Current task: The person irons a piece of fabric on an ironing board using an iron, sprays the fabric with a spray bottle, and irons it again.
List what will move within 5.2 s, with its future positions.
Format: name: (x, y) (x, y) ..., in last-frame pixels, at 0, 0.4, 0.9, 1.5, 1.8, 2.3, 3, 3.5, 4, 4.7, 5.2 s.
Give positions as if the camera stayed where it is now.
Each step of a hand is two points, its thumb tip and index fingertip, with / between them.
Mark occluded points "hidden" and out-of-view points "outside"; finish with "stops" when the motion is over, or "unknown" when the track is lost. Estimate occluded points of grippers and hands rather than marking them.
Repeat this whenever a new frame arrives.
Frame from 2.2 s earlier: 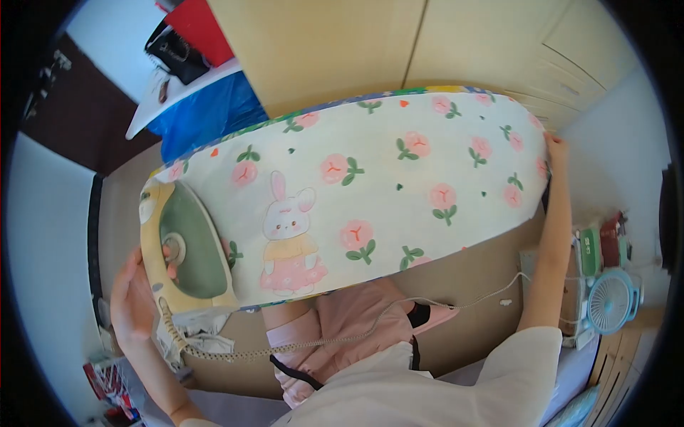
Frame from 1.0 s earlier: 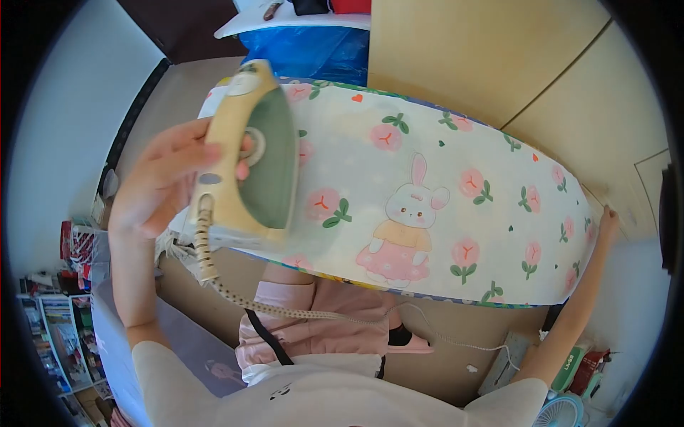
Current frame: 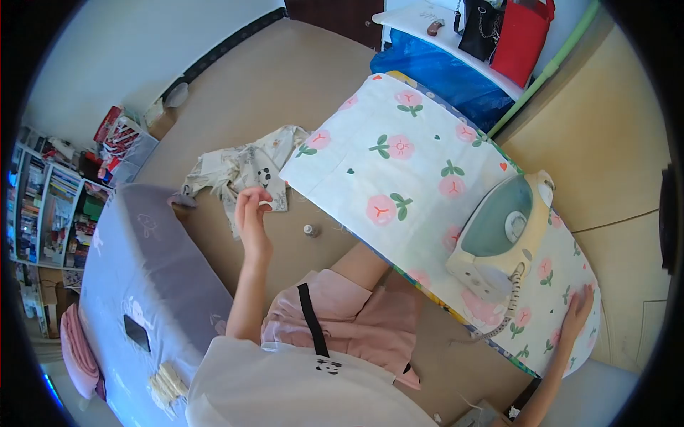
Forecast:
small spray bottle: (310, 230) (310, 230) (310, 230) (311, 232) (300, 224) (274, 238) (286, 217) (298, 198) (301, 209) (295, 200) (308, 179)
left hand: (252, 196)/(266, 193) (293, 121)/(312, 133) (283, 222)/(278, 219) (312, 231)/(306, 222) (294, 220)/(289, 212) (272, 240)/(253, 207) (312, 194)/(318, 166) (301, 201)/(301, 171) (306, 207)/(306, 166) (295, 206)/(297, 178) (312, 181)/(311, 153)
right hand: (578, 296)/(586, 285) (571, 330)/(577, 314) (438, 401)/(432, 375) (370, 347)/(365, 327) (355, 335)/(351, 318) (281, 272)/(292, 237) (301, 278)/(303, 259) (301, 279)/(302, 264) (302, 279)/(300, 274) stops

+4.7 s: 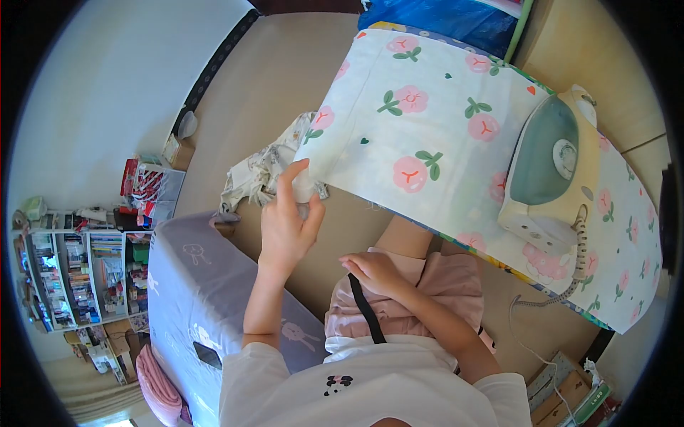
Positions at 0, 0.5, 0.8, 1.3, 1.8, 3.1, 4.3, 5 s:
small spray bottle: (303, 192) (304, 167) (307, 155) (309, 136) (317, 116) (349, 64) (297, 58) (308, 209)
left hand: (310, 197)/(301, 168) (314, 167)/(303, 139) (318, 156)/(310, 131) (319, 131)/(311, 109) (328, 110)/(321, 89) (357, 54)/(351, 37) (305, 35)/(285, 21) (299, 186)/(295, 190)
right hand: (347, 266)/(345, 262) (348, 266)/(346, 262) (348, 265)/(346, 262) (348, 266)/(346, 262) (348, 267)/(346, 263) (348, 267)/(346, 264) (351, 267)/(348, 263) (332, 231)/(334, 220)

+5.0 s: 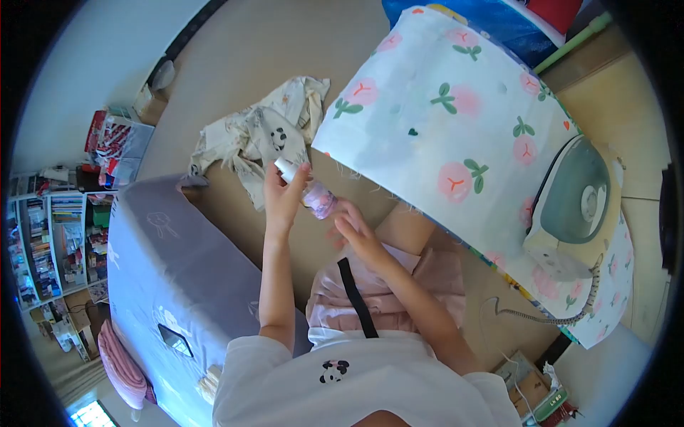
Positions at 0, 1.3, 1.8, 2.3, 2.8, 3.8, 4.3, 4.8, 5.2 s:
green and cream iron: (577, 203) (577, 203) (577, 203) (577, 203) (577, 203) (592, 222) (632, 234) (562, 230) (558, 222)
small spray bottle: (308, 190) (325, 209) (328, 210) (303, 197) (308, 204) stops
left hand: (303, 163)/(296, 165) (319, 179)/(312, 186) (319, 183)/(315, 188) (309, 193)/(300, 189) (312, 202)/(297, 196) (459, 234)/(474, 209) (447, 268)/(450, 265) (467, 219)/(461, 223) (460, 221)/(461, 215)
right hand: (336, 220)/(334, 205) (331, 240)/(338, 205) (333, 239)/(340, 210) (365, 251)/(381, 213) (415, 294)/(416, 263) (615, 212)/(609, 197) (646, 235)/(649, 209) (574, 249)/(585, 213) (569, 242)/(589, 212)

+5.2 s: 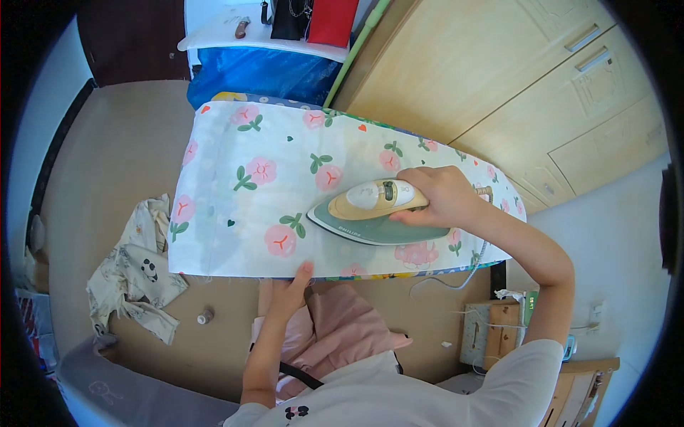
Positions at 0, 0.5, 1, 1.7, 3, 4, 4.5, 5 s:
green and cream iron: (379, 211) (390, 179) (400, 143) (398, 156) (396, 158) (399, 147) (399, 140) (398, 140)
left hand: (307, 263)/(307, 257) (308, 266)/(308, 257) (307, 265)/(305, 254) (332, 318)/(329, 315) (301, 168)/(302, 138) (301, 168)/(302, 137) (304, 168)/(302, 137) (345, 273)/(330, 207)
right hand: (395, 220)/(401, 185) (399, 178)/(406, 146) (403, 130)/(413, 113) (410, 151)/(412, 131) (409, 151)/(411, 129) (406, 132)/(411, 118) (403, 124)/(413, 114) (402, 124)/(412, 111)

